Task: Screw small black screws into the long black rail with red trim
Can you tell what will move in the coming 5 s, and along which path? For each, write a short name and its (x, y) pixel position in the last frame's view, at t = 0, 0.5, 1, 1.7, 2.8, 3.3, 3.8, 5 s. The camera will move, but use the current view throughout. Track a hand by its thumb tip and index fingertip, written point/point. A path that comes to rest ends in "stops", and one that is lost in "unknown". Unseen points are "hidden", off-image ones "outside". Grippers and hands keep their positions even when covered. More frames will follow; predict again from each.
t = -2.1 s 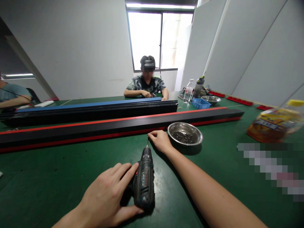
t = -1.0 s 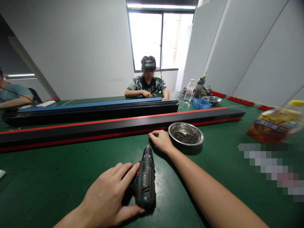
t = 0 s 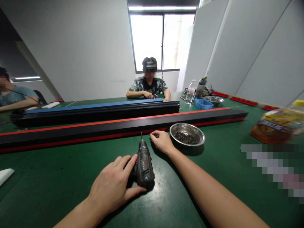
black cordless drill: (144, 166) (146, 166) (145, 166) (145, 172) (147, 179) stops
small black screw: hidden hidden hidden hidden hidden (153, 130) (151, 136) (151, 136)
left hand: (144, 187)/(138, 157) (142, 186)/(138, 156) (143, 187)/(139, 157) (144, 196)/(140, 161) (145, 209)/(142, 166) (146, 209)/(143, 166) (146, 213)/(142, 166) (147, 209)/(142, 164)
right hand: (151, 135)/(149, 136) (148, 133)/(149, 138) (175, 125)/(182, 132) (186, 138)/(187, 138) (180, 131)/(181, 131) (153, 131)/(152, 132) (152, 135)/(150, 137) (151, 133)/(149, 136)

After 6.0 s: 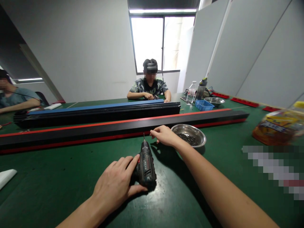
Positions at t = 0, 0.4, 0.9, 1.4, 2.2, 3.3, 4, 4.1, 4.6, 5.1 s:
black cordless drill: (147, 167) (146, 166) (146, 173) (148, 179) (148, 180) (148, 180) (149, 173) (148, 169) stops
small black screw: hidden hidden hidden (165, 128) (151, 138) (150, 139) (147, 136) (145, 134) hidden hidden
left hand: (143, 187)/(139, 157) (144, 186)/(139, 157) (143, 197)/(141, 163) (143, 206)/(143, 167) (146, 206)/(143, 167) (146, 207)/(143, 168) (147, 194)/(142, 161) (147, 188)/(142, 158) (145, 185)/(141, 158) (144, 186)/(140, 158)
right hand: (151, 132)/(151, 138) (179, 129)/(185, 133) (183, 140)/(182, 139) (166, 129)/(166, 131) (151, 137)/(150, 140) (153, 140)/(149, 138) (152, 139)/(149, 137) (152, 138)/(149, 137) (171, 126)/(173, 131) (185, 142)/(185, 141)

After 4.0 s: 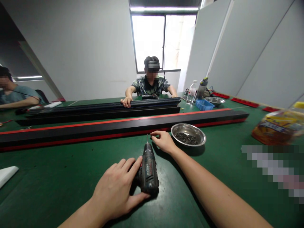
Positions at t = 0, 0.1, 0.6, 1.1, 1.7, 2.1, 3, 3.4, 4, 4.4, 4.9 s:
black cordless drill: (149, 170) (148, 166) (148, 164) (146, 165) (146, 171) (147, 174) stops
small black screw: hidden hidden hidden hidden hidden hidden (153, 136) (147, 141) (146, 142) (152, 135) (152, 135)
left hand: (147, 191)/(143, 159) (147, 185)/(142, 156) (145, 182)/(141, 156) (144, 183)/(140, 156) (145, 192)/(141, 160) (144, 198)/(142, 162) (145, 204)/(144, 164) (148, 198)/(143, 164) (147, 197)/(142, 163) (144, 201)/(143, 163) (144, 201)/(144, 163)
right hand: (153, 137)/(149, 135) (152, 137)/(149, 135) (171, 125)/(173, 130) (185, 141)/(184, 140) (186, 137)/(184, 137) (183, 135)/(181, 136) (153, 136)/(151, 137) (148, 143)/(146, 142) (146, 142)/(146, 143) (152, 133)/(151, 135) (153, 134)/(151, 137)

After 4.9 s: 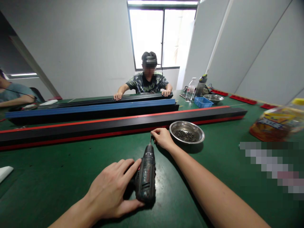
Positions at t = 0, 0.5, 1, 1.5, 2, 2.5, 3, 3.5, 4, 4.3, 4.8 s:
black cordless drill: (146, 174) (146, 175) (146, 174) (146, 175) (146, 169) (145, 163) (144, 165) (144, 169) (145, 172) (146, 176) (147, 175)
small black screw: hidden hidden hidden hidden hidden hidden hidden hidden hidden (158, 127) (152, 133)
left hand: (143, 199)/(142, 161) (142, 200)/(142, 162) (142, 200)/(142, 162) (142, 199)/(142, 162) (144, 189)/(140, 158) (142, 181)/(139, 154) (142, 185)/(138, 155) (143, 191)/(139, 158) (142, 197)/(140, 160) (144, 203)/(141, 163) (144, 202)/(141, 163)
right hand: (151, 132)/(150, 135) (151, 132)/(149, 134) (151, 131)/(149, 134) (152, 129)/(150, 135) (150, 131)/(148, 134) (178, 121)/(182, 129) (179, 134)/(178, 134) (181, 133)/(180, 134) (180, 132)/(180, 133) (159, 128)/(159, 130) (152, 133)/(150, 134)

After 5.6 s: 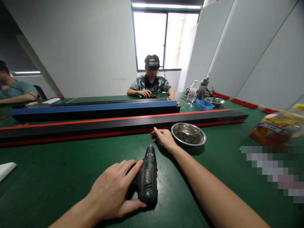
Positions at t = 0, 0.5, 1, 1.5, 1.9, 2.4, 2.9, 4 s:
black cordless drill: (148, 175) (148, 175) (148, 167) (146, 164) (146, 163) (147, 169) (146, 169) (147, 174)
left hand: (146, 203)/(144, 163) (146, 202)/(144, 163) (145, 187)/(142, 157) (144, 180)/(140, 154) (143, 180)/(140, 154) (144, 190)/(141, 158) (144, 191)/(142, 158) (145, 198)/(143, 162)
right hand: (153, 128)/(151, 135) (153, 128)/(150, 133) (152, 130)/(149, 136) (152, 126)/(153, 134) (181, 125)/(186, 129) (182, 137)/(181, 137) (182, 132)/(182, 132) (154, 133)/(152, 135)

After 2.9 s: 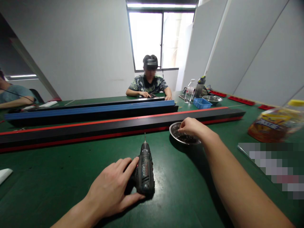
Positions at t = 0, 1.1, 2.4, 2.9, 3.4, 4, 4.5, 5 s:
left hand: (143, 192)/(140, 159) (143, 200)/(141, 163) stops
right hand: (180, 131)/(180, 132) (152, 133)/(150, 135) (151, 136)/(149, 136) stops

